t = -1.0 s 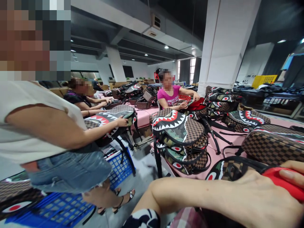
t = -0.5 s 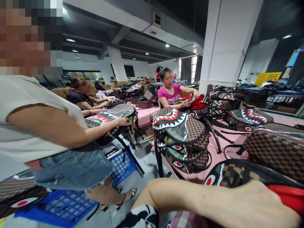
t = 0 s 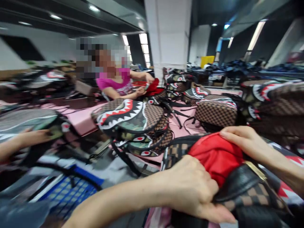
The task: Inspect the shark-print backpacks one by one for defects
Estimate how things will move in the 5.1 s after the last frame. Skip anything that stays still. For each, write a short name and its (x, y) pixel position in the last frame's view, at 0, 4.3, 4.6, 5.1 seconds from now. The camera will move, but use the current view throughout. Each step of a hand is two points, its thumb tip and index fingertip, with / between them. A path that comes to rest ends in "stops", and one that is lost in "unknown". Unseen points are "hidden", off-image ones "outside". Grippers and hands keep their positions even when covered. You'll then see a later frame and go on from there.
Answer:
checkered shark-print backpack: (223, 187) (205, 177) (200, 192) (210, 182)
left hand: (239, 226)/(206, 193) (166, 162)/(169, 160) (157, 152)/(159, 153) (180, 153)/(188, 149)
right hand: (223, 135)/(224, 145) (245, 181)/(232, 152) (226, 166)/(212, 149) (241, 155)/(227, 148)

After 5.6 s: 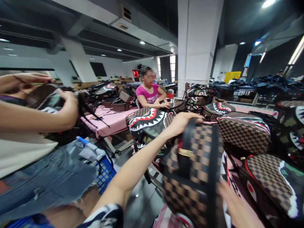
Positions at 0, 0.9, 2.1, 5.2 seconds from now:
checkered shark-print backpack: (196, 174) (170, 189) hidden hidden
left hand: (199, 119)/(201, 122) (146, 139)/(151, 140) unknown

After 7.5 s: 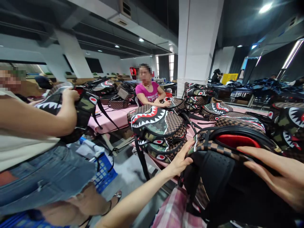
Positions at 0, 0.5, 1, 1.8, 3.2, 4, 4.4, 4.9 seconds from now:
checkered shark-print backpack: (230, 181) (236, 191) (206, 201) (207, 187) (208, 190) (206, 194) (207, 188) (207, 190)
small black thread snips: hidden hidden hidden hidden hidden (238, 180) (235, 181) (232, 183)
left hand: (193, 162)/(195, 141) (184, 149)/(182, 161) (187, 149)/(187, 156) (203, 178)/(199, 175) (204, 197)/(201, 190) (192, 194)/(186, 185) (198, 192)/(192, 185) (198, 198)/(197, 187)

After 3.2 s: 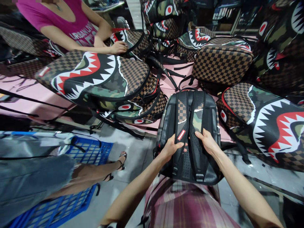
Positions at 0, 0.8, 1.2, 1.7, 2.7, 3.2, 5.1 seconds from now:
checkered shark-print backpack: (190, 136) (188, 140) (189, 134) (189, 136) (181, 130) (186, 138) (188, 134)
small black thread snips: hidden (217, 117) (215, 119) (213, 122) (201, 111) (196, 106) hidden
left hand: (186, 144)/(184, 137) (174, 148)/(168, 140) (180, 143)/(175, 136) (181, 146)/(180, 136) (154, 67)/(170, 89) (183, 111)/(181, 105) (186, 127)/(186, 128)
right hand: (195, 132)/(194, 129) (221, 115)/(216, 116) (214, 119)/(211, 118) (209, 124)/(205, 123) (235, 61)/(216, 79) (194, 109)/(193, 105) (195, 131)/(187, 126)

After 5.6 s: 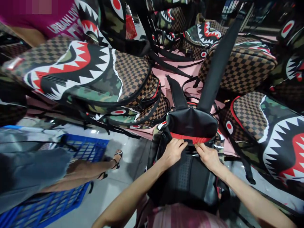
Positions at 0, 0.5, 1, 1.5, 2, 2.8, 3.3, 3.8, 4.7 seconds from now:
left hand: (181, 147)/(188, 144) (183, 143)/(188, 141) (195, 128)/(195, 126) (190, 127)/(191, 129) (190, 127)/(191, 128) (181, 142)/(180, 143) (180, 145)/(179, 148) stops
right hand: (202, 150)/(195, 146) (200, 129)/(200, 128) (198, 126)/(199, 127) (204, 125)/(203, 121) (199, 125)/(198, 125) (203, 145)/(196, 142) (197, 145)/(194, 138) (190, 139)/(190, 140) (191, 139)/(190, 139)

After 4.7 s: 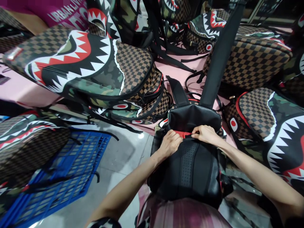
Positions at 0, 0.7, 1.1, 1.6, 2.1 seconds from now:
checkered shark-print backpack: (189, 157) (191, 158) (190, 157) (196, 133) (192, 164)
left hand: (183, 140)/(181, 142) (189, 133)/(188, 134) (186, 128)/(184, 129) unknown
right hand: (193, 135)/(193, 135) (197, 129)/(196, 130) (195, 131)/(195, 132) (191, 135)/(194, 135) (198, 129)/(197, 124)

